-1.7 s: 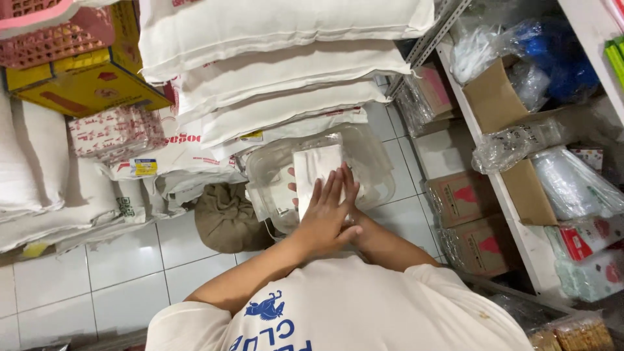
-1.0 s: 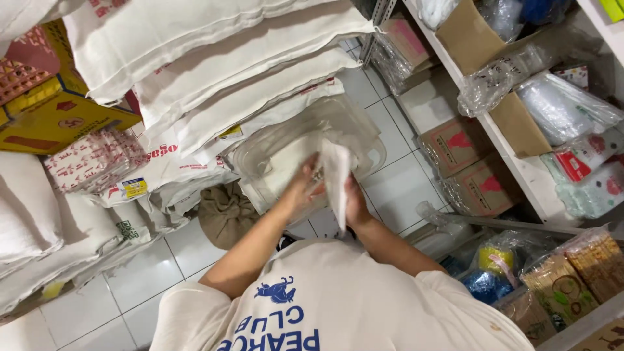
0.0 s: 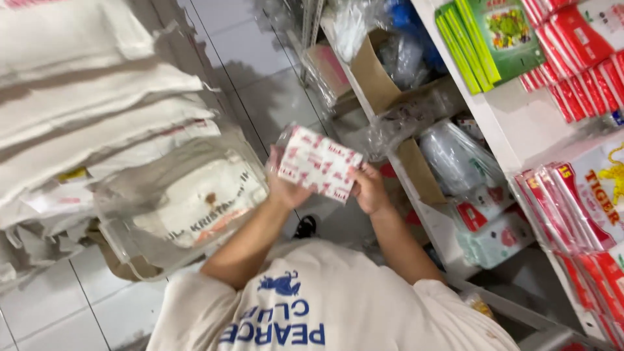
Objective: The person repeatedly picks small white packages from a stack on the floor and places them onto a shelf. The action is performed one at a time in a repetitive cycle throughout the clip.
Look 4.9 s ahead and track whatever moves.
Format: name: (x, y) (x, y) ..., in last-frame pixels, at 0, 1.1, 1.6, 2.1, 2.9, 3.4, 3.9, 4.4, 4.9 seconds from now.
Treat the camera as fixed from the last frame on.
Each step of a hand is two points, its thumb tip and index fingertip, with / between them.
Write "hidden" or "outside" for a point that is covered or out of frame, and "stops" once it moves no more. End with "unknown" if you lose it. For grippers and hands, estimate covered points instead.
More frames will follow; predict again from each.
white package with red print: (319, 163) (348, 32) outside outside outside hidden hidden hidden hidden
left hand: (272, 144)/(313, 135) (307, 31)/(320, 29) outside outside outside/(303, 0) (276, 128)/(287, 151) (260, 185)/(264, 190) (184, 219)/(182, 218) (124, 238)/(120, 239)
right hand: (351, 170)/(344, 161) (364, 79)/(362, 71) outside outside outside (333, 134)/(328, 115) (322, 171)/(312, 163) (275, 170)/(269, 164) (214, 195)/(207, 191)

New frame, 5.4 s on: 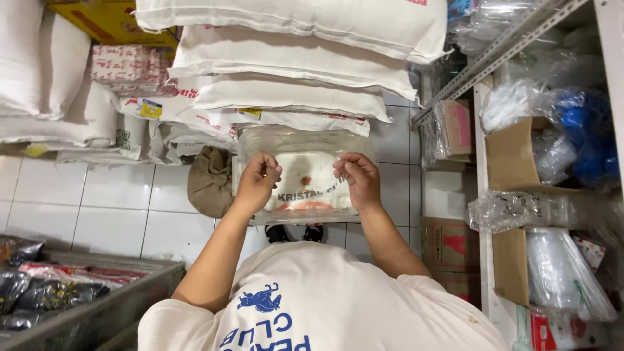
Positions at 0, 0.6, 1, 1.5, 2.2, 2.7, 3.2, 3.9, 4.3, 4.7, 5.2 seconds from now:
white package with red print: (127, 63) (127, 63) (127, 63) (117, 62) (136, 92) (162, 173) (260, 161) (373, 170) (364, 185) (386, 201) (491, 226)
left hand: (280, 169)/(274, 168) (243, 166)/(237, 165) (170, 154)/(165, 154) (121, 85)/(104, 74) (116, 107)/(127, 104) (141, 149)/(200, 158) (237, 132)/(285, 133) (365, 244)/(392, 197) (377, 191)/(397, 145) (394, 260)/(413, 208) (473, 271)/(492, 222)
right hand: (349, 164)/(343, 157) (291, 163)/(285, 158) (214, 147)/(206, 143) (157, 76)/(171, 73) (164, 94)/(167, 94) (203, 149)/(208, 136) (245, 179)/(244, 136) (402, 191)/(370, 150) (395, 196)/(378, 157) (413, 214)/(397, 184) (524, 232)/(495, 202)

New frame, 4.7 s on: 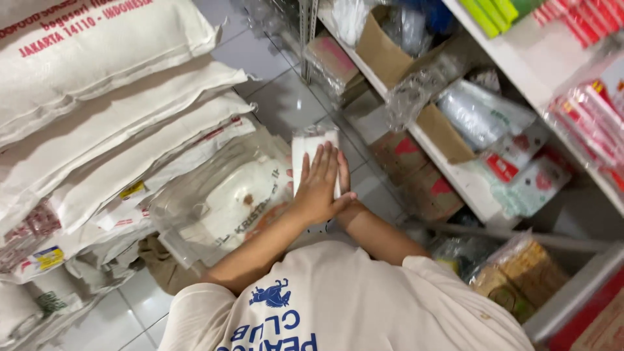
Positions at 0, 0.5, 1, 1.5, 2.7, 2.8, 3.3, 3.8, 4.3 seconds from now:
white package with red print: (316, 161) (400, 110) (413, 101) (356, 86) outside outside outside stops
left hand: (355, 195)/(335, 148) (412, 152)/(392, 108) (413, 133)/(414, 117) (338, 74)/(342, 73) outside outside outside (351, 95)/(348, 83) (287, 174)/(281, 163)
right hand: (340, 152)/(313, 141) (420, 95)/(385, 92) (427, 100)/(410, 100) (402, 92)/(395, 92) outside outside outside (408, 68)/(400, 39) (322, 135)/(307, 128)

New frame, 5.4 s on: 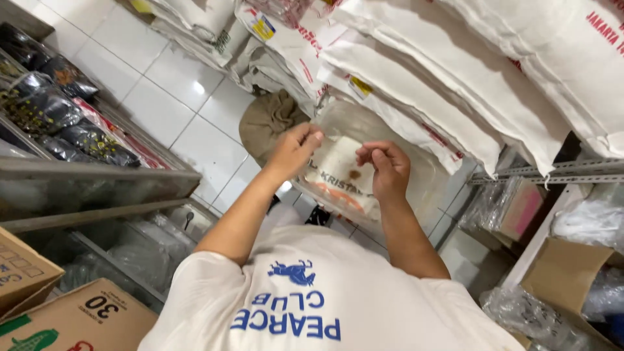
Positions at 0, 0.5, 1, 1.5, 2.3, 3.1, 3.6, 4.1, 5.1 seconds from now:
white package with red print: (285, 6) (285, 6) (285, 6) (285, 6) (278, 19) (294, 80) (336, 107) (326, 107) (392, 154)
left hand: (322, 137)/(322, 137) (299, 111)/(300, 114) (240, 54)/(241, 54) (262, 34)/(263, 29) (258, 27)/(261, 34) (270, 42)/(297, 51) (314, 58)/(359, 79) (325, 51)/(367, 72) (398, 170)/(439, 130)
right hand: (378, 149)/(368, 147) (350, 119)/(342, 117) (292, 53)/(287, 52) (291, 25)/(295, 24) (287, 43)/(286, 39) (311, 97)/(314, 88) (337, 120)/(374, 104) (330, 98)/(368, 71) (420, 176)/(412, 133)

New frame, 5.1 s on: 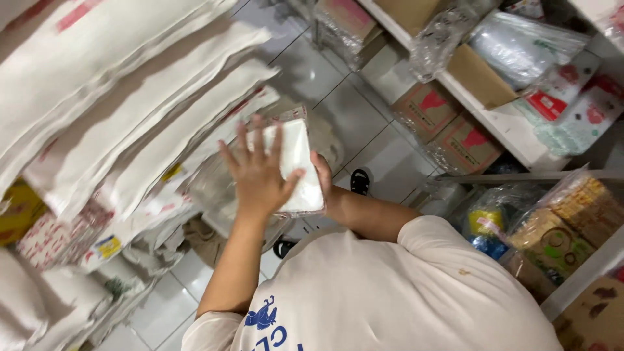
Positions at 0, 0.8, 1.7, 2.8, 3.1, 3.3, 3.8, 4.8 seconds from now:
white package with red print: (291, 164) (447, 105) outside outside outside outside hidden hidden
left hand: (306, 168)/(276, 124) (437, 95)/(443, 98) outside outside outside outside (387, 60)/(390, 54) (294, 214)/(294, 202)
right hand: (316, 149)/(274, 140) (469, 69)/(462, 54) outside outside outside outside (435, 44)/(427, 31) (331, 175)/(318, 176)

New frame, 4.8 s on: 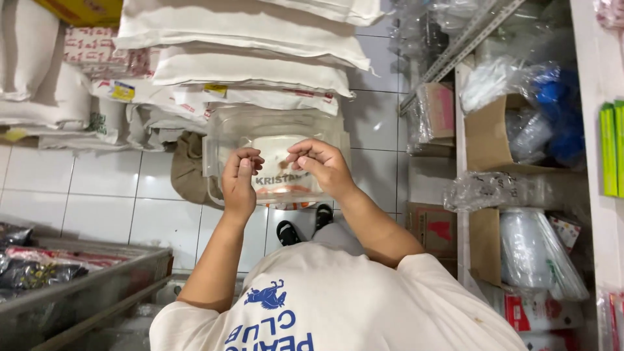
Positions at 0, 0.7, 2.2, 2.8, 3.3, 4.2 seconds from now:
white package with red print: (100, 46) (100, 46) (100, 46) (100, 46) (100, 64) (106, 105)
left hand: (245, 159)/(256, 153) (268, 149)/(272, 151) (161, 165)/(156, 163) (101, 120)/(92, 114) (105, 82)/(77, 69) (128, 148)/(137, 145)
right hand: (301, 160)/(291, 152) (284, 163)/(275, 160) (215, 160)/(208, 159) (151, 125)/(144, 123) (142, 89)/(152, 74) (121, 105)/(129, 86)

